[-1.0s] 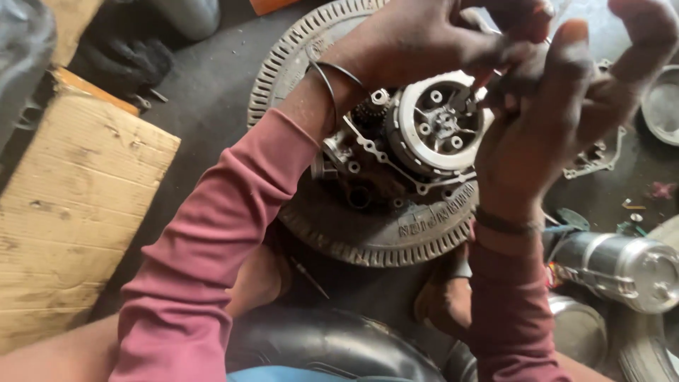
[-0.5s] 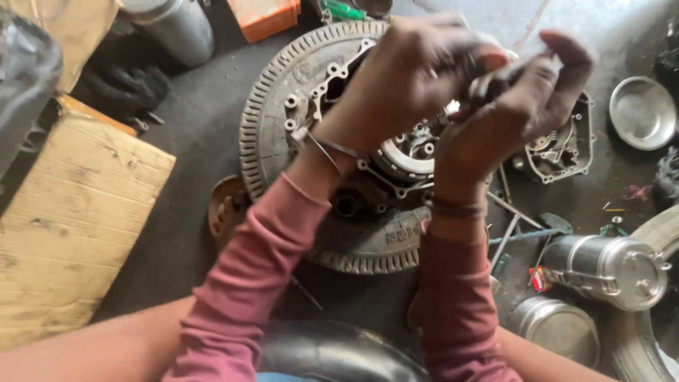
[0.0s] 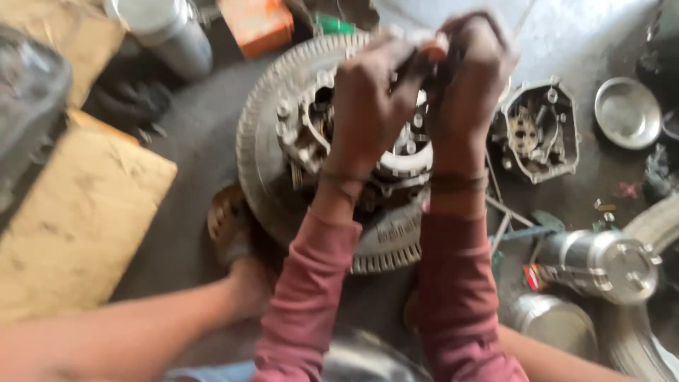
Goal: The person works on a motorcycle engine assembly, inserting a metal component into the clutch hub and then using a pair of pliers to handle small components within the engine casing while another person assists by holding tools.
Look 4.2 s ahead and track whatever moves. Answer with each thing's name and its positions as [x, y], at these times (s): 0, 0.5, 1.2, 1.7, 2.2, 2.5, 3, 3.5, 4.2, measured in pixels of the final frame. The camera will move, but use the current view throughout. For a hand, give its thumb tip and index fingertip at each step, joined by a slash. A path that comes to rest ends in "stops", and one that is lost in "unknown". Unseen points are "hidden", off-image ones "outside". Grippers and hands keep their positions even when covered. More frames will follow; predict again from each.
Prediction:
red-handled pliers: hidden hidden [432, 96] [441, 102] [452, 106] [466, 100] [468, 99] [489, 99] [446, 94]
left hand: [436, 50]/[430, 37] [447, 85]/[438, 66] [437, 137]/[441, 117] [420, 96]/[422, 79] [411, 114]/[419, 97] [420, 148]/[432, 136] [426, 139]/[428, 130] [416, 108]/[422, 96] [427, 93]/[425, 62]
right hand: [466, 28]/[453, 39] [421, 46]/[430, 58] [461, 21]/[445, 40] [489, 16]/[478, 35] [562, 15]/[538, 40] [585, 16]/[570, 32] [646, 2]/outside outside/[595, 1] [551, 10]/[481, 25]

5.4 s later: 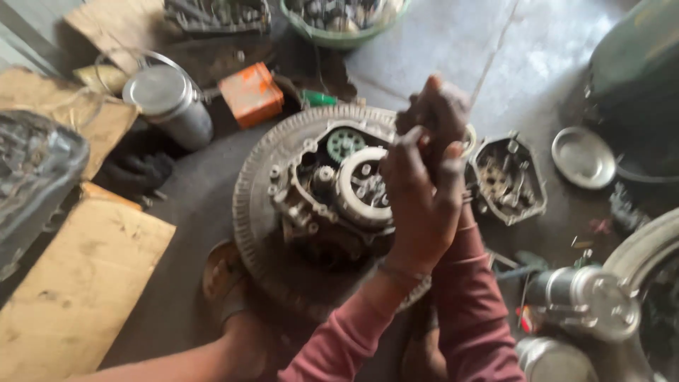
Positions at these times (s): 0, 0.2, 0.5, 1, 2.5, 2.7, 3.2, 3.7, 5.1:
red-handled pliers: hidden hidden hidden [414, 149] [425, 144] [426, 142] hidden hidden [408, 129]
left hand: [455, 153]/[426, 135] [443, 153]/[430, 139] [412, 120]/[425, 150] [400, 94]/[408, 126] [420, 124]/[431, 99] [422, 117]/[427, 119] [417, 108]/[429, 135] [423, 104]/[426, 130] [402, 141]/[414, 132]
right hand: [418, 119]/[428, 98] [434, 86]/[429, 92] [458, 91]/[437, 123] [499, 97]/[461, 149] [470, 121]/[430, 123] [456, 113]/[432, 120] [444, 125]/[433, 119] [444, 118]/[433, 114] [440, 83]/[415, 108]

